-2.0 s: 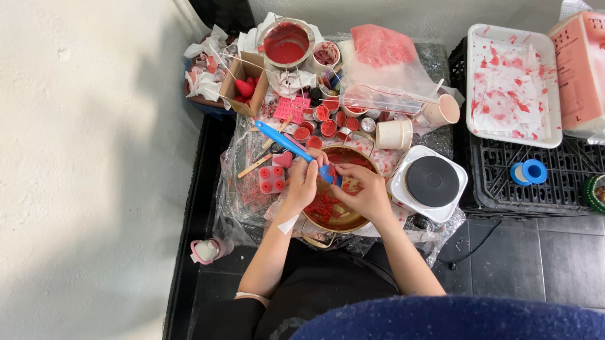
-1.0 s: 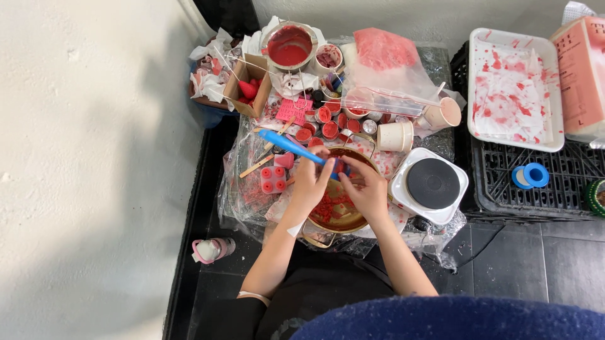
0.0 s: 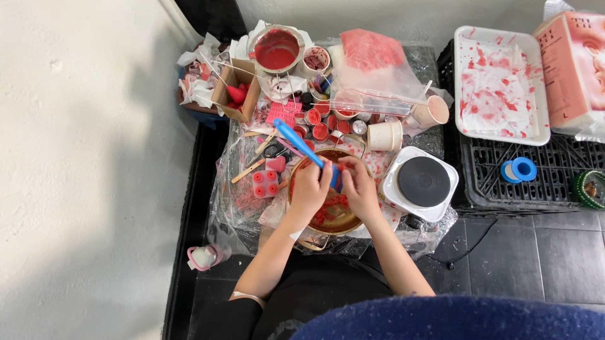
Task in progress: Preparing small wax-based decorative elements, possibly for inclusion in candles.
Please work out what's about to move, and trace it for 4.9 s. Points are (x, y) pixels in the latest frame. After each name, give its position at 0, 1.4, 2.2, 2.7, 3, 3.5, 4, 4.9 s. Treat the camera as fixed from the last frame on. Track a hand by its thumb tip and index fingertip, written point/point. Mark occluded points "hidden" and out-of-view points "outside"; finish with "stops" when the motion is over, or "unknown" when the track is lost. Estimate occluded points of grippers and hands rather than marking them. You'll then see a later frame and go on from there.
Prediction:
blue silicone spatula: (307, 152) (296, 187) (303, 188) (297, 183) (298, 188) (305, 189) (307, 184) (309, 185)
left hand: (329, 163)/(329, 166) (322, 174)/(322, 167) (327, 179)/(328, 175) (320, 173)/(322, 161) (322, 176)/(324, 163) (325, 176)/(328, 161) stops
right hand: (346, 172)/(344, 161) (327, 179)/(339, 153) (350, 172)/(344, 158) (334, 183)/(333, 154) (330, 183)/(333, 156) (329, 182)/(336, 161) (331, 180)/(342, 155) (335, 178)/(338, 166)

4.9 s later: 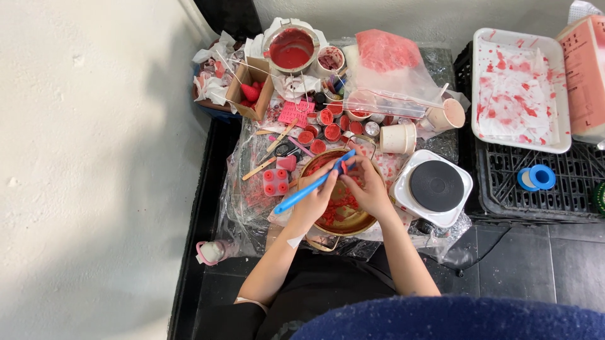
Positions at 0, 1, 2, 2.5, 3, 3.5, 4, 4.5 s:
blue silicone spatula: (317, 183) (305, 182) (316, 183) (303, 183) (301, 184) (312, 174) (317, 165) (314, 154)
left hand: (335, 173)/(336, 162) (324, 171)/(325, 159) (333, 175)/(338, 165) (329, 175)/(328, 166) (331, 180)/(331, 171) (335, 193)/(335, 188) (339, 183)/(332, 180) (328, 176)/(322, 175)
right hand: (343, 177)/(347, 165) (358, 171)/(350, 175) (346, 177)/(350, 165) (343, 181)/(342, 171) (344, 186)/(343, 162) (359, 174)/(357, 170) (363, 170)/(357, 169) (363, 183)/(352, 172)

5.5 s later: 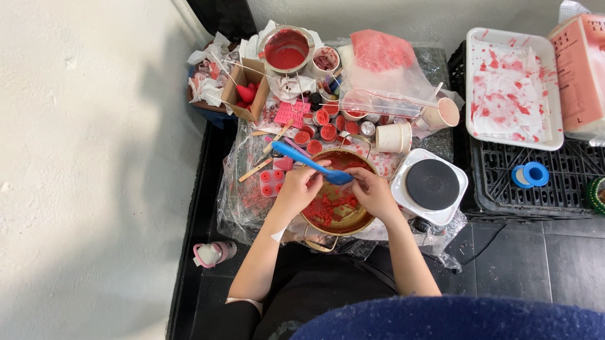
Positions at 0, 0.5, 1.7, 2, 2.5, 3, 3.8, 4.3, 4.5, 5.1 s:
blue silicone spatula: (313, 164) (309, 170) (303, 176) (301, 176) (298, 174) (305, 177) (306, 182) (302, 181) (308, 185) (304, 179)
left hand: (323, 178)/(329, 161) (319, 181)/(322, 168) (309, 175)/(316, 170) (307, 174)/(314, 170) (301, 172)/(309, 168) (307, 175)/(317, 173) (313, 181)/(321, 178) (311, 179)/(318, 174) (320, 180)/(325, 175) (313, 177)/(319, 173)
right hand: (352, 182)/(344, 173) (352, 175)/(349, 169) (350, 169)/(348, 168) (356, 164)/(347, 169) (363, 166)/(356, 161) (354, 175)/(356, 156) (362, 165)/(357, 161) (337, 185)/(344, 163) (339, 181)/(345, 172) (338, 182)/(350, 178)

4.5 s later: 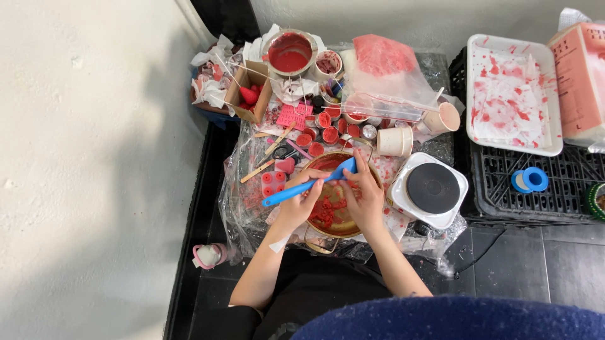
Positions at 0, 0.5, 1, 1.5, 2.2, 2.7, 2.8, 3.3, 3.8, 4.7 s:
blue silicone spatula: (310, 184) (303, 179) (296, 191) (222, 169) (277, 123) (284, 136) stops
small pink silicone cone mold: (285, 165) (285, 165) (285, 165) (285, 165) (285, 165) (286, 162) (286, 163) (264, 152) (296, 165) (309, 152)
left hand: (321, 180)/(327, 175) (315, 177)/(321, 173) (321, 181)/(321, 179) (250, 144)/(255, 152) (304, 120)/(298, 115) (293, 173)/(292, 150) (290, 174)/(288, 154) (272, 162)/(268, 142) (308, 179)/(305, 158) (313, 155)/(311, 140)
right hand: (341, 181)/(346, 172) (340, 183)/(352, 179) (339, 187)/(339, 180) (355, 175)/(344, 163) (340, 181)/(332, 175) (337, 185)/(332, 167) (336, 187)/(331, 169) (333, 188)/(328, 174) (330, 187)/(329, 169) (341, 181)/(343, 179)

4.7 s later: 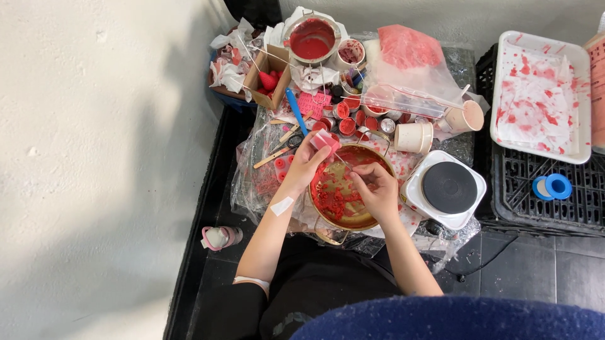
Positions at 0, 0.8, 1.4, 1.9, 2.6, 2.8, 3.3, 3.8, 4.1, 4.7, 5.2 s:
small pink silicone cone mold: (325, 143) (350, 161) (341, 151) (334, 149) (341, 145) (340, 143) (327, 134) (320, 140) (326, 144) (341, 151) (345, 153)
thin metal wick pin: (342, 161) (353, 171) (362, 179) (347, 167) (351, 168) (353, 166) (347, 162) hidden hidden hidden hidden
left hand: (328, 147)/(327, 132) (356, 176)/(349, 137) (348, 163)/(338, 139) (342, 158)/(327, 135) (345, 157)/(335, 134) (344, 155)/(333, 134) (337, 146)/(328, 124) (308, 137)/(317, 134) (314, 139)/(321, 138) (342, 158)/(337, 145) (348, 163)/(338, 146)
right hand: (354, 175)/(356, 173) (359, 176)/(360, 156) (373, 177)/(360, 163) (351, 173)/(348, 181) (354, 175)/(350, 187) (356, 176)/(352, 188) (357, 179)/(354, 191) (356, 180)/(357, 175) (352, 184)/(350, 174) (350, 168)/(353, 158) (355, 165)/(359, 162)

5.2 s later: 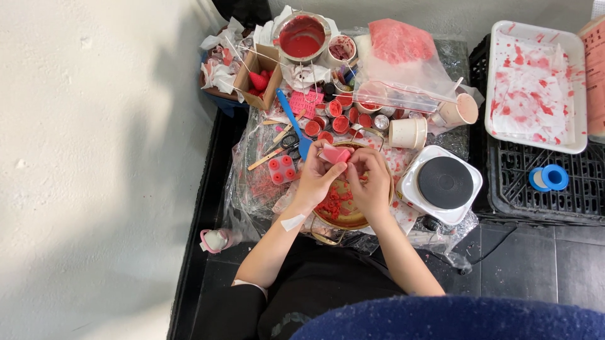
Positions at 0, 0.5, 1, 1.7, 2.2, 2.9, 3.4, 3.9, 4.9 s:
small pink silicone cone mold: (336, 155) (336, 155) (336, 156) (329, 158) (338, 158) (341, 158) (349, 165) (349, 176) (349, 180)
left hand: (342, 164)/(332, 146) (339, 163)/(332, 148) (345, 166)/(333, 148) (316, 148)/(337, 144) (335, 161)/(339, 146) (336, 162)/(339, 145) (347, 164)/(351, 155) (347, 171)/(353, 169) (358, 191)/(357, 174)
right hand: (349, 165)/(353, 162) (352, 166)/(351, 159) (347, 164)/(353, 163) (359, 179)/(348, 169) (349, 171)/(351, 164) (353, 172)/(353, 165) (364, 165)/(362, 157) (361, 173)/(359, 171) (359, 175)/(359, 174)

